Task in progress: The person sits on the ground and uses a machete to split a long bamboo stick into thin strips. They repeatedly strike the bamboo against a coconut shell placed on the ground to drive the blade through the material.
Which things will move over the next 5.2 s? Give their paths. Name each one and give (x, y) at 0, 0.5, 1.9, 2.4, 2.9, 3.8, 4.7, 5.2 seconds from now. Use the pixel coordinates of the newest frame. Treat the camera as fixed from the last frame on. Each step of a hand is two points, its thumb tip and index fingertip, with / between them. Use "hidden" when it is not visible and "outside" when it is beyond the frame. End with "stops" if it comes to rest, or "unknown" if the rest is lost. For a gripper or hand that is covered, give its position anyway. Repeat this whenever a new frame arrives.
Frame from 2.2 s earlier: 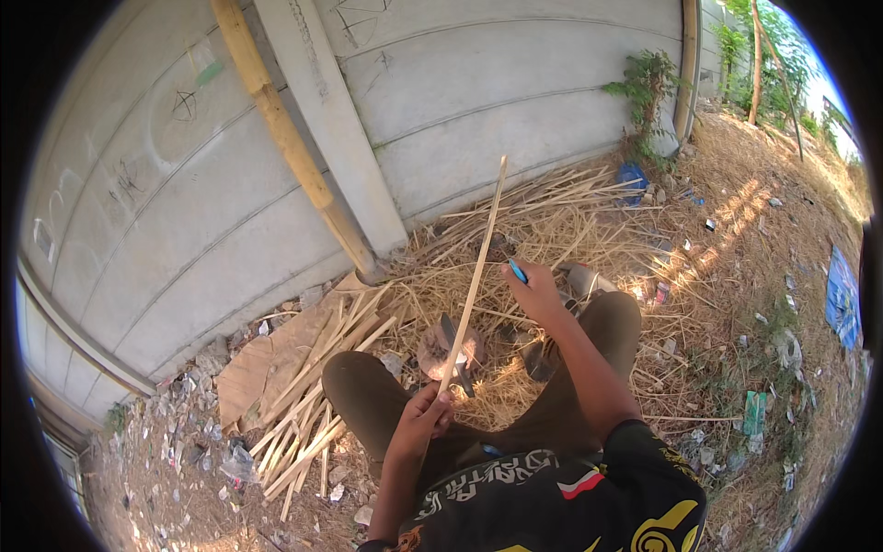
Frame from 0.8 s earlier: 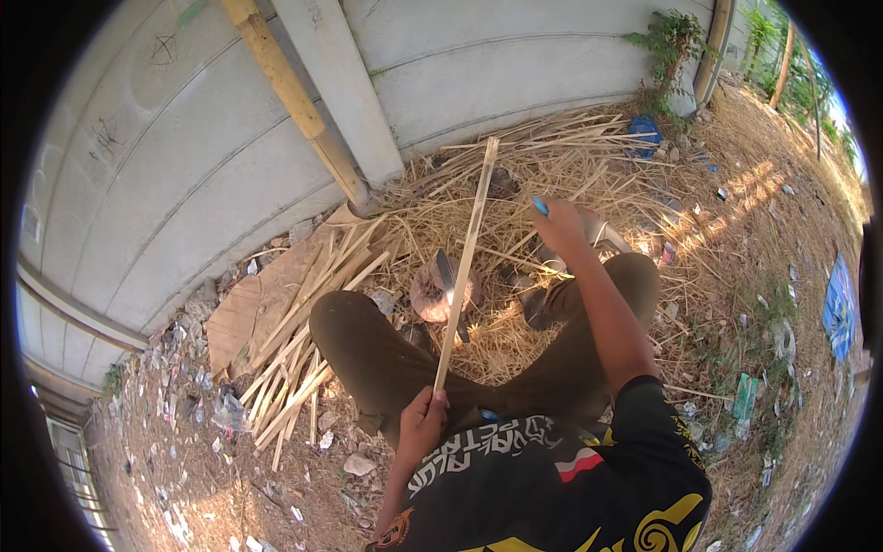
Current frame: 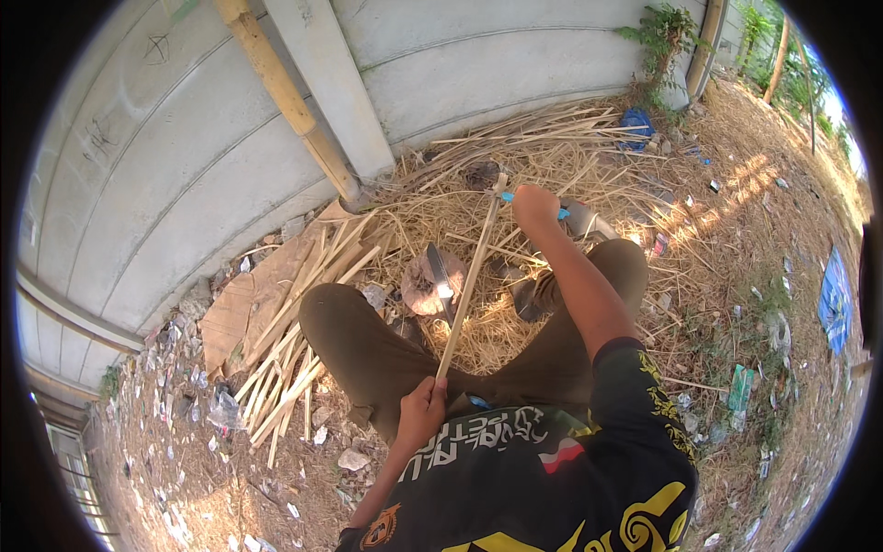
long bamboo strip: (470, 283) (466, 280) (455, 291) (462, 296) (454, 290) (466, 311) (463, 298) (470, 305)
small blue-handled knife: (517, 200) (504, 215) (485, 256) (509, 227) (481, 263) (513, 239) (499, 240) (517, 237)
right hand: (524, 207)/(526, 209) (502, 222)/(512, 227) (495, 264)/(502, 266) (515, 240)/(522, 241) (490, 267)/(496, 268) (520, 245)/(525, 248) (507, 251)/(513, 253) (517, 248)/(524, 252)

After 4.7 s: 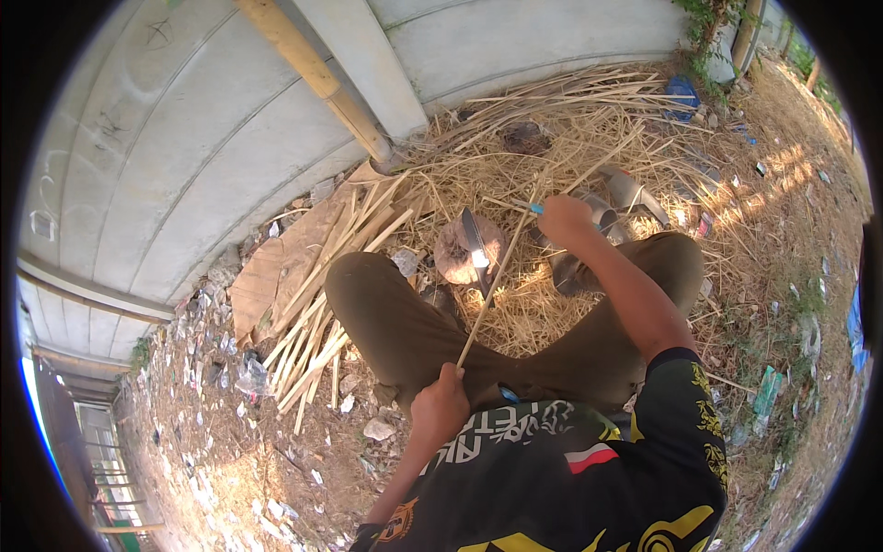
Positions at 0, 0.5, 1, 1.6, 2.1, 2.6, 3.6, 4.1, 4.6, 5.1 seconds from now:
long bamboo strip: (498, 275) (506, 282) (490, 246) (465, 244) (460, 260) (467, 267) (282, 336) (291, 226) (324, 198) (276, 252)
small blue-handled knife: (539, 210) (560, 207) (524, 209) (490, 192) (492, 170) (497, 168) (503, 264) stops
black machete: (477, 253) (477, 253) (477, 253) (477, 253) (477, 253) (477, 253) (481, 248) (482, 205) (481, 264) (478, 205)
left hand: (461, 373)/(454, 380) (464, 376)/(455, 382) (452, 370)/(449, 389) (447, 370)/(449, 398) (443, 376)/(441, 404) (446, 383)/(442, 410) (336, 290)/(319, 315) (359, 228)/(335, 230) (378, 216)/(362, 211) (349, 248)/(328, 249)
right hand: (548, 222)/(554, 225) (558, 218)/(565, 222) (525, 210)/(537, 219) (494, 196)/(497, 195) (500, 180)/(502, 180) (503, 182)/(509, 188) (481, 281)/(493, 280) (471, 211)/(484, 226) (493, 286)/(502, 283) (488, 236)/(496, 248)

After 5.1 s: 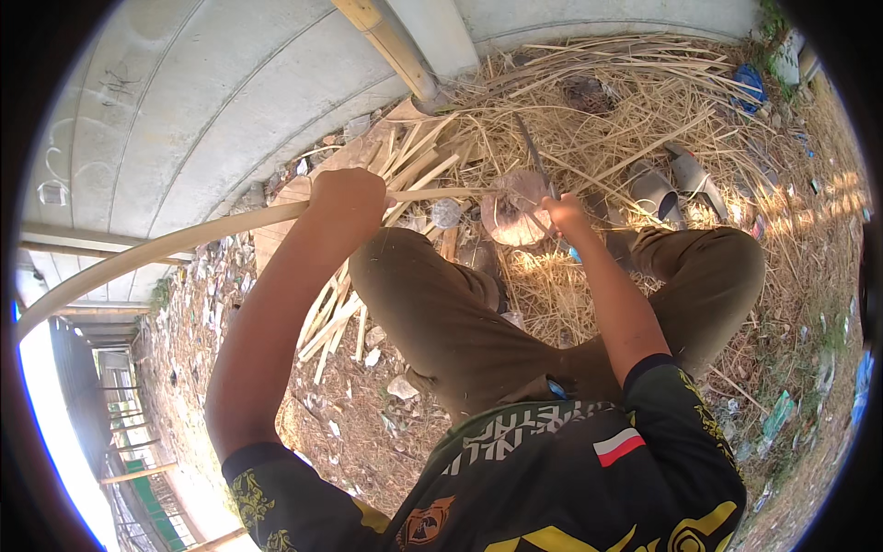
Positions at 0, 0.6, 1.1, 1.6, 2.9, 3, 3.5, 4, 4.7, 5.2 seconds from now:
long bamboo strip: (304, 210) (319, 193) (315, 185) (337, 182) (313, 189) (309, 203) (303, 169) (315, 195) (316, 208) (324, 186)
black machete: (535, 163) (537, 157) (558, 152) (551, 207) (552, 70) (566, 43) (531, 210) (596, 30) (573, 144) (561, 151)
left hand: (392, 208)/(366, 207) (394, 203)/(377, 202) (406, 178)/(381, 184) (429, 193)/(425, 194) (404, 188)/(394, 188) (400, 204)/(389, 201) (403, 190)/(376, 194) (420, 210)/(394, 209) (414, 211)/(387, 223) (400, 201)/(393, 210)
right hand: (543, 199)/(551, 213) (538, 191)/(542, 198) (554, 187)/(558, 202) (555, 214)/(561, 220) (542, 128)/(555, 157) (535, 78)/(547, 113) (529, 246)/(536, 254) (532, 119)/(546, 148) (539, 200)/(541, 206) (541, 189)/(542, 202)

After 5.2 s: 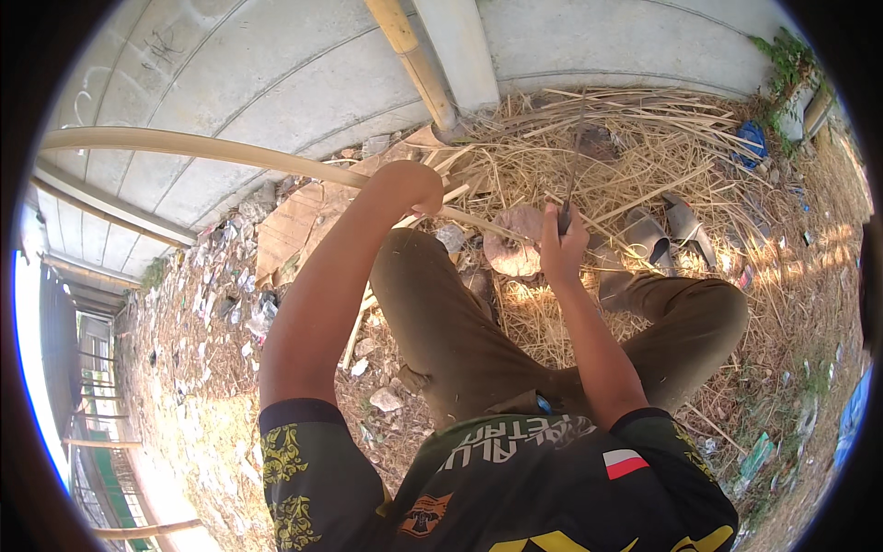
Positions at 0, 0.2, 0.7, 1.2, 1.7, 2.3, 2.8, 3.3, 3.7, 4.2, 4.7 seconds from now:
long bamboo strip: (353, 179) (363, 162) (367, 161) (367, 177) (377, 176) (337, 210) (405, 282) (414, 268) (421, 260) (388, 239) (211, 234)
small blue-handled knife: (581, 296) (581, 296) (581, 296) (581, 296) (581, 296) (581, 296) (581, 296) (581, 296) (584, 267) (588, 225) (590, 187)
black machete: (570, 186) (546, 250) (545, 253) (546, 257) (544, 260) (541, 246) (528, 273) stops
left hand: (420, 207)/(412, 214) (426, 198)/(423, 203) (430, 198)/(432, 201) (444, 206)/(426, 210) (433, 210)/(428, 213) (406, 211)/(382, 222) (405, 274)/(401, 298) (405, 278)/(402, 295) (406, 280)/(404, 298) (372, 276)/(372, 292) (167, 269)/(181, 244)
right hand: (547, 219)/(546, 231) (530, 275)/(538, 288) (530, 278)/(539, 285) (537, 285)/(540, 295) (537, 292)/(543, 298) (538, 280)/(542, 287) (558, 287)/(570, 281) (562, 303)/(574, 284) (563, 306)/(575, 293) (559, 289)/(566, 284) (578, 187)/(581, 188)

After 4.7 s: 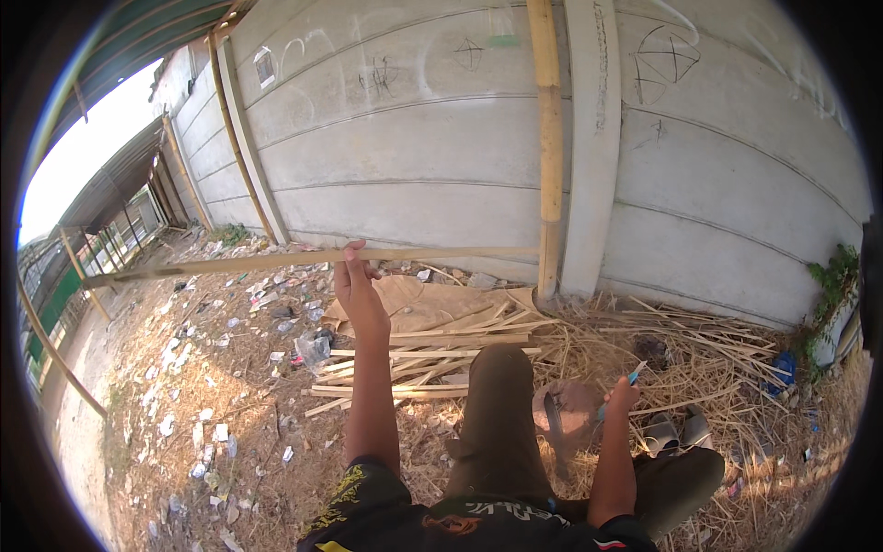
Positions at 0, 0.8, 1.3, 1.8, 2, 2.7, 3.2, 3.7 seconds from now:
long bamboo strip: (338, 255) (553, 351) (564, 352) (513, 292) (599, 290) (684, 348) stops
small blue-handled knife: (633, 377) (647, 327) (658, 346) (686, 356) (675, 352) (648, 374) (724, 403) (712, 426)
left hand: (351, 253)/(368, 248) (541, 392)/(556, 397) (556, 390)/(551, 384) (544, 298)/(539, 293) (661, 283)/(661, 258) (448, 337)/(457, 320) (449, 388)/(459, 372) (480, 371)/(465, 347)
right hand: (623, 377)/(625, 379) (617, 308)/(607, 317) (619, 329)/(603, 339) (655, 350)/(647, 370) (654, 352)/(647, 366) (629, 380)/(630, 389) (754, 368)/(745, 379) (729, 401)/(721, 411)

